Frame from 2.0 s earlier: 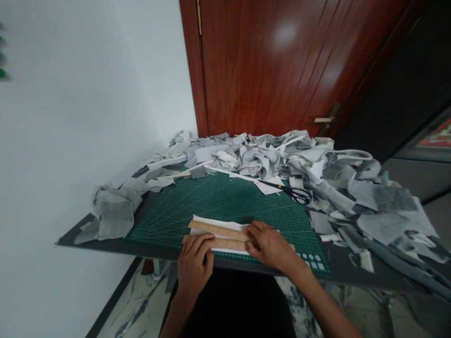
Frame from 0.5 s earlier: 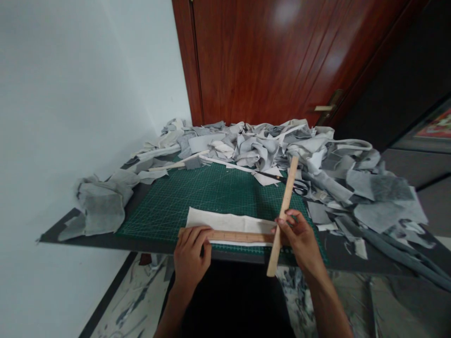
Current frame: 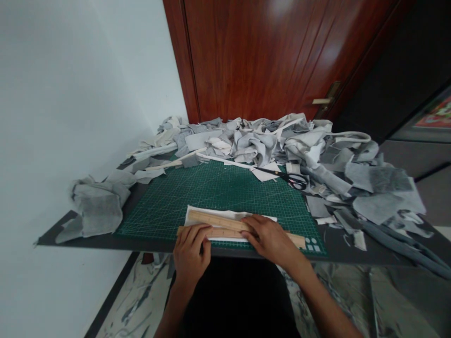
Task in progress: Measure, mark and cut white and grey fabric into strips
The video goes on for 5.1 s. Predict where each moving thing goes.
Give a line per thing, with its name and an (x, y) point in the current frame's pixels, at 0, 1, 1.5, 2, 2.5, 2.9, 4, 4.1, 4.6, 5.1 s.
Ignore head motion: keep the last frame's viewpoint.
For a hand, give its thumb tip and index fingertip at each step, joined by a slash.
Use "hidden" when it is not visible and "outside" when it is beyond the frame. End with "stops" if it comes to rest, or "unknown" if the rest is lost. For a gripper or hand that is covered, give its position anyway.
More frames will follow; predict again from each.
wooden ruler: (234, 225) (228, 219) (225, 214) stops
pink tailor's chalk: hidden hidden hidden hidden hidden hidden (291, 179) (291, 179) (290, 180) (277, 190)
black scissors: (285, 177) (285, 177) (285, 177) (285, 177) (285, 177) (285, 177) (295, 171) (294, 170) (285, 173) (285, 173)
left hand: (204, 237)/(213, 232) (204, 236)/(213, 235) (205, 235)/(213, 234) (210, 220)/(218, 218) (213, 220)/(223, 215) stops
right hand: (244, 233)/(240, 224) (261, 223)/(253, 218) (254, 216)/(247, 213) (254, 214)/(247, 212) (255, 215)/(248, 212) (259, 208)/(254, 204) (302, 176)/(302, 175) (300, 173)/(300, 172) (289, 178)/(289, 179) (276, 189)/(275, 191)

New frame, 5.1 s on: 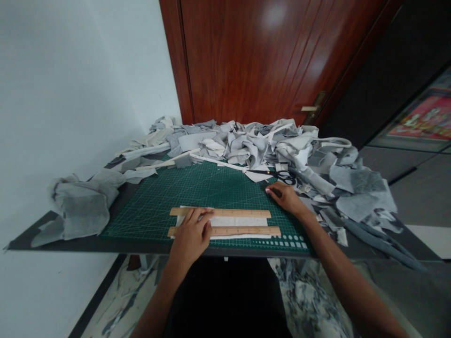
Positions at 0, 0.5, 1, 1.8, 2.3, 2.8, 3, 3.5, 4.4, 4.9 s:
pink tailor's chalk: (268, 191) (266, 192) (266, 192) (226, 215) (233, 216) (268, 216) (274, 216) (242, 215) (208, 212) (261, 215)
left hand: (208, 221)/(216, 214) (208, 221)/(216, 214) (209, 221)/(216, 214) (209, 222)/(218, 213) (208, 223)/(217, 214) (208, 223)/(218, 213) (208, 223)/(218, 214) (208, 223)/(209, 205) stops
right hand: (267, 190)/(266, 192) (263, 192)/(264, 192) (263, 192)/(263, 195) (226, 215)/(225, 217) (233, 216)/(232, 217) (267, 216)/(266, 219) (273, 216)/(272, 219) (240, 215)/(240, 217) (211, 216)/(208, 216) (258, 215)/(258, 218)

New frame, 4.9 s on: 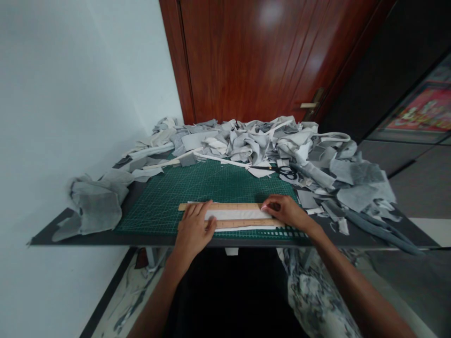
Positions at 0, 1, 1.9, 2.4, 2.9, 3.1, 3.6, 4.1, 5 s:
pink tailor's chalk: (264, 207) (202, 206) (190, 208) (194, 207) (197, 207) (204, 207) (233, 209) (268, 190) (276, 187)
left hand: (212, 217)/(212, 202) (205, 216)/(195, 196) (203, 218)/(187, 191) (204, 217)/(197, 197) (204, 216)/(201, 208) (204, 216)/(202, 208) (205, 216)/(203, 209) (204, 216)/(202, 208) (203, 216)/(207, 206)
right hand: (261, 208)/(261, 211) (201, 208)/(200, 210) (191, 211)/(189, 210) (197, 210)/(193, 210) (199, 211)/(197, 211) (205, 211)/(204, 211) (233, 210)/(233, 211) (268, 190)/(267, 188) (247, 206)/(246, 206)

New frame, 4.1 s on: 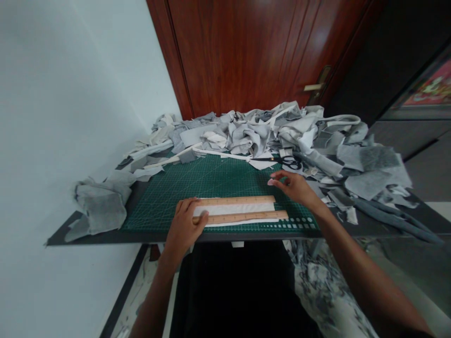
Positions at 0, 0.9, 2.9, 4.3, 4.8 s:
black scissors: (278, 160) (278, 160) (282, 161) (279, 161) (325, 187)
left hand: (205, 211)/(203, 204) (204, 212)/(208, 202) (231, 208)/(234, 199) stops
right hand: (270, 183)/(269, 180) (249, 200)/(247, 200) (291, 164)/(287, 165) (293, 169)/(292, 169) (341, 195)/(343, 199)

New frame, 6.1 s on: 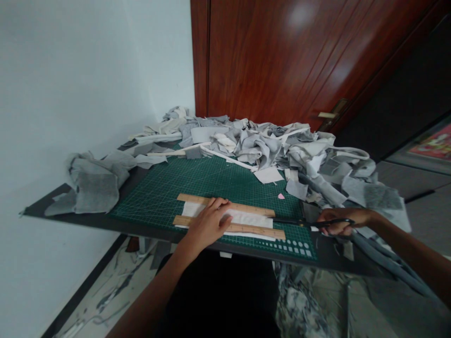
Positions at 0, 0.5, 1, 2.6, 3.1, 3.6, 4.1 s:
black scissors: (314, 223) (309, 222) (308, 222) (293, 222) stops
right hand: (332, 235)/(327, 235) (327, 235)/(324, 234) (325, 234)/(326, 236) (313, 236)/(310, 234) (309, 236)/(312, 231) (309, 237)/(313, 230) (310, 236)/(316, 230)

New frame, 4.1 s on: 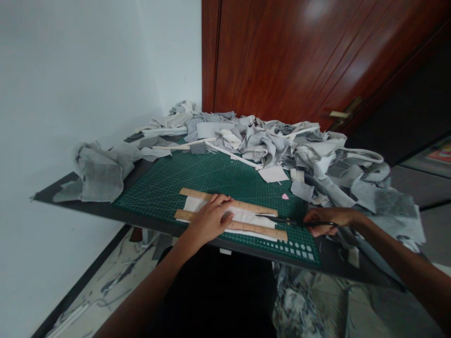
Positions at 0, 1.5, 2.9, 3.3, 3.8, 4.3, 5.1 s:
black scissors: (296, 223) (286, 220) (278, 219) (275, 218) (275, 218) (272, 218) (269, 217)
right hand: (313, 239)/(319, 233) (300, 231)/(305, 229) (296, 226)/(296, 232) (291, 230)/(294, 231) (290, 230)/(295, 228) (286, 225)/(288, 230) (278, 227)/(284, 228)

